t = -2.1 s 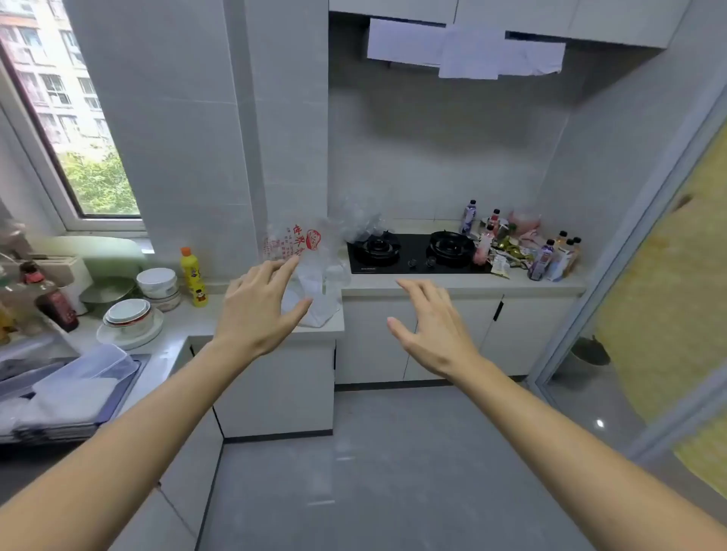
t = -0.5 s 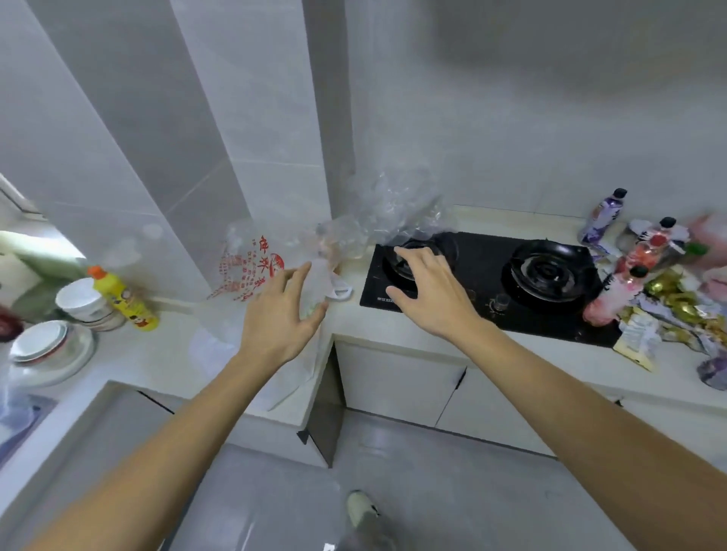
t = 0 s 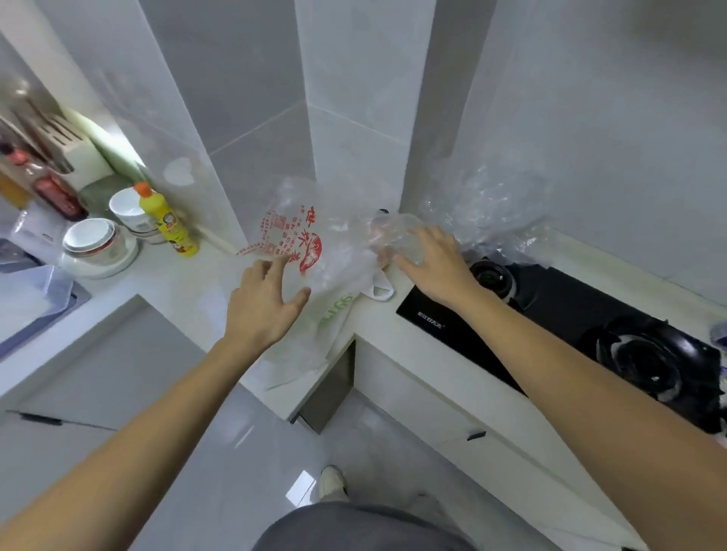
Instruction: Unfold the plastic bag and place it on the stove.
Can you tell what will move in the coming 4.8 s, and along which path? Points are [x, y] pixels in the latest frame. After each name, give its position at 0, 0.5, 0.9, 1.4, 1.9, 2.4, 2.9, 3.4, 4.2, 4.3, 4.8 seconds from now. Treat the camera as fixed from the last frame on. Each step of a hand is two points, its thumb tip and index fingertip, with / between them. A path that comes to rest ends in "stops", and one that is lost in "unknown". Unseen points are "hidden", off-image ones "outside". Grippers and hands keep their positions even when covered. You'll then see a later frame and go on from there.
clear plastic bag with red print: [312, 250] [302, 260] [302, 267] [311, 249] [383, 207] [509, 263] [671, 373] [713, 424] [633, 360] [630, 358] [621, 358]
left hand: [306, 286]/[286, 257] [316, 321]/[252, 321] [309, 356]/[295, 360] [269, 261]/[269, 272] [353, 174]/[355, 196] [488, 222]/[477, 244] outside/[701, 343] outside [621, 322]/[601, 314] [612, 313]/[594, 299] [621, 338]/[634, 330]
right hand: [399, 257]/[408, 229] [381, 246]/[390, 230] [382, 235]/[393, 242] [382, 205]/[386, 214] [477, 173]/[472, 181] [634, 250]/[621, 260] outside outside outside outside [720, 378]/[724, 362]

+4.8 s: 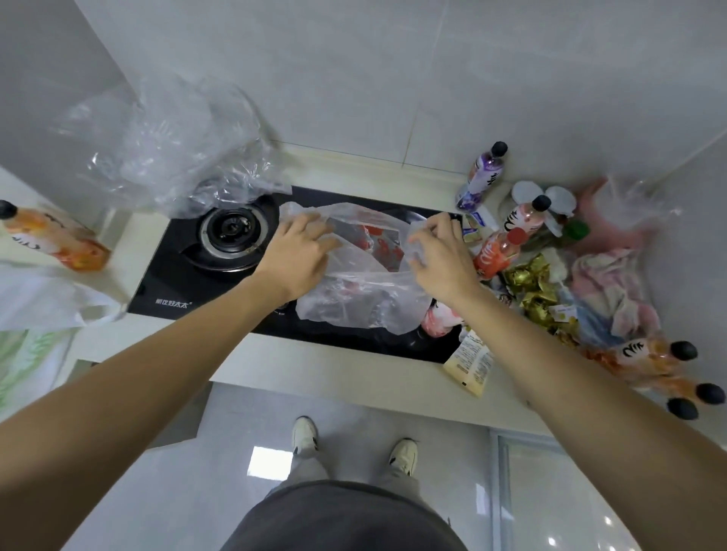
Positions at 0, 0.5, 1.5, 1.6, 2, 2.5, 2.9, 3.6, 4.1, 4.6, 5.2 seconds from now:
clear plastic bag with red print: [361, 268] [368, 270] [359, 280] [357, 281] [351, 305] [350, 313] [347, 323] [350, 345] [356, 342] stops
left hand: [318, 261]/[333, 245] [348, 255]/[361, 235] [339, 276]/[314, 296] [331, 282]/[306, 302] [317, 325]/[312, 295] [308, 348]/[309, 281] [304, 370]/[330, 309] [301, 384]/[324, 318] [312, 378]/[322, 316] [315, 372]/[330, 330] [321, 374]/[328, 324]
right hand: [415, 262]/[416, 245] [421, 275]/[400, 266] [391, 297]/[383, 280] [388, 313]/[380, 286] [382, 352]/[376, 288] [392, 363]/[368, 282] [388, 377]/[368, 292] [396, 397]/[373, 322] [401, 380]/[382, 307] [410, 361]/[402, 332] [399, 387]/[394, 317]

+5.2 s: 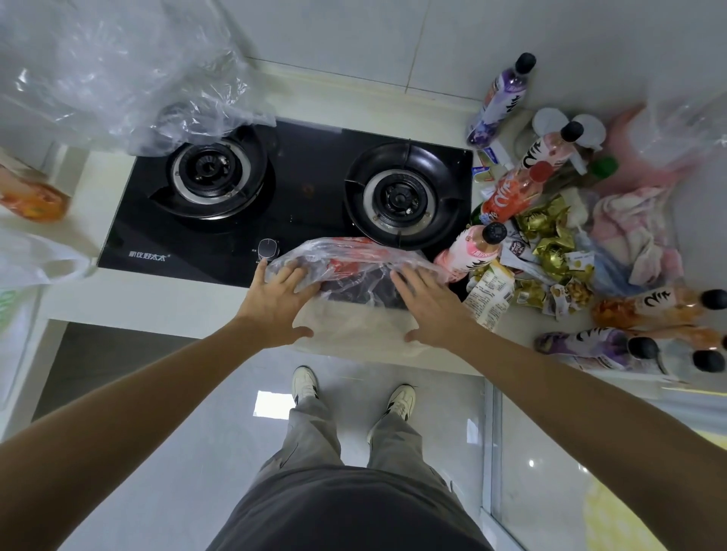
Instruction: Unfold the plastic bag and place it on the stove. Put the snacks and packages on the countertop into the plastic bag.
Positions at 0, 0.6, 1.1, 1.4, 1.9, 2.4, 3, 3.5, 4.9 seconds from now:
large flat pale yellow snack packet: [490, 295] [490, 295] [490, 295] [483, 293] [480, 299] [466, 298] [462, 306] [442, 313] [299, 283]
left hand: [317, 330]/[323, 276] [328, 324]/[330, 272] [375, 326]/[376, 280] [439, 327]/[435, 300] [488, 327]/[482, 301] [465, 321]/[453, 297] [485, 322]/[477, 319] [471, 329]/[474, 321] [506, 329]/[515, 306]
right hand: [401, 342]/[396, 268] [383, 318]/[389, 277] [411, 313]/[421, 280] [474, 314]/[483, 297] [499, 339]/[507, 329] [490, 318]/[487, 317] [495, 320]/[492, 317] [504, 318]/[493, 319] [507, 316]/[520, 297]

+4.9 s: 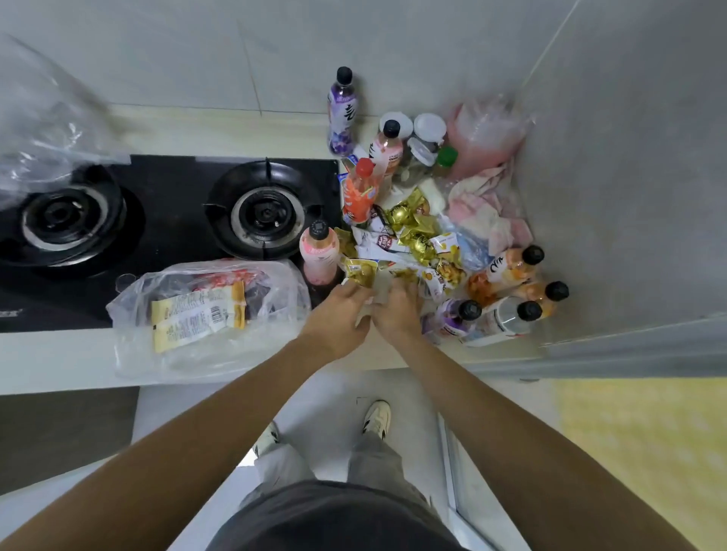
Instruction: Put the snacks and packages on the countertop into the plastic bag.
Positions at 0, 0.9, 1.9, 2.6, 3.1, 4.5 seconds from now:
small gold and white snack packet: [359, 273] [363, 302] [290, 310] [205, 312] [191, 313] [191, 313]
white and orange nut packet: [400, 276] [380, 305] [352, 296] [242, 306] [260, 303] [260, 303]
left hand: [363, 318]/[371, 295] [349, 327]/[360, 294] [296, 337]/[287, 311] [211, 332]/[199, 310] [262, 304]/[261, 288] [401, 270]/[397, 246]
right hand: [372, 306]/[385, 287] [390, 323]/[390, 297] [356, 302]/[364, 316] [251, 305]/[255, 315] [292, 288]/[289, 281] [431, 242]/[426, 215]

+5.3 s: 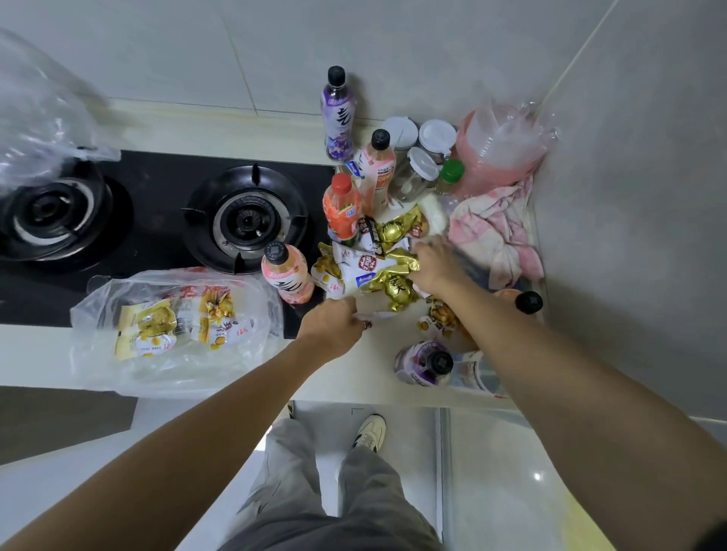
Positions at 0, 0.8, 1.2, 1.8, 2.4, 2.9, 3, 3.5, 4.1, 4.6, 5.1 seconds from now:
long white snack packet with red logo: [369, 315] [308, 345] [185, 358] [156, 318] [162, 322] stops
gold foil snack packet: [399, 266] [372, 293] [280, 337] [203, 317] [209, 314] [215, 311] stops
gold foil snack packet: [398, 291] [398, 291] [398, 291] [398, 291] [398, 291] [398, 291] [398, 291] [402, 295] [383, 317] [325, 343] [182, 334]
small yellow and white snack packet: [417, 285] [417, 285] [417, 285] [417, 285] [417, 285] [417, 285] [417, 285] [421, 288] [426, 257] [381, 293] [238, 339]
left hand: [357, 316]/[349, 320] [292, 348]/[296, 345] [172, 366]/[175, 362] [145, 326]/[147, 319] [179, 315]/[179, 316] [362, 313]/[364, 291] [378, 305]/[377, 276] [410, 308]/[407, 276] [383, 330]/[374, 299] [330, 350]/[317, 334] [187, 348]/[170, 339]
right hand: [415, 276]/[416, 248] [363, 285]/[376, 279] [265, 333]/[273, 332] [193, 316]/[202, 319] [240, 304]/[242, 307] [403, 278]/[407, 281] [413, 280]/[423, 269] [435, 284]/[433, 274] [430, 256]/[434, 237] [373, 298]/[379, 283] [222, 345]/[236, 328]

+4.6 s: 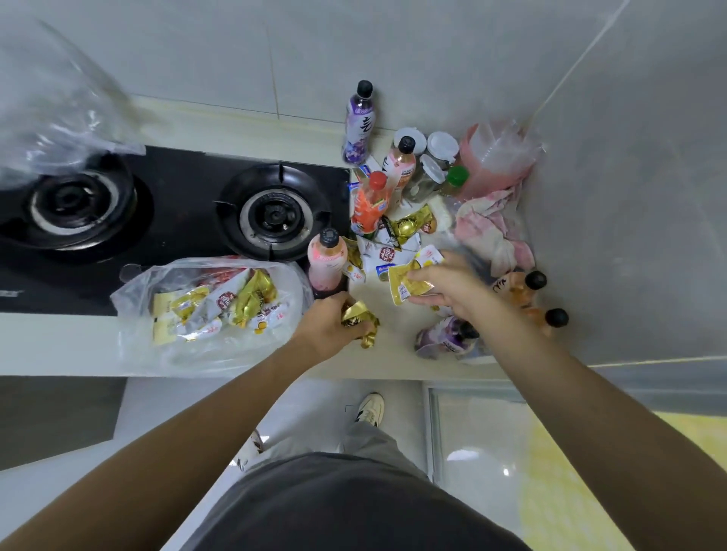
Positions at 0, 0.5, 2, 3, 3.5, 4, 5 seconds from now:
gold foil snack packet: [361, 322] [234, 313] [177, 276] stops
small yellow and white snack packet: [413, 275] [290, 315] [231, 299] [239, 293] stops
tiny white packet with blue label: [384, 272] [384, 272] [384, 272] [391, 280] [387, 285] [366, 308] [213, 304]
white and orange nut packet: [446, 302] [446, 302] [446, 302] [446, 302] [437, 303] [405, 293] [261, 303]
left hand: [370, 326]/[356, 312] [242, 324]/[224, 318] [199, 290]/[186, 284] [399, 284]/[397, 268] [376, 289]/[390, 280] [371, 311]/[375, 301] [206, 311]/[208, 292]
right hand: [407, 279]/[410, 267] [277, 321]/[286, 306] [244, 290]/[259, 287] [449, 300]/[442, 278] [444, 299]/[442, 293] [394, 291]/[404, 290] [271, 305]/[270, 305]

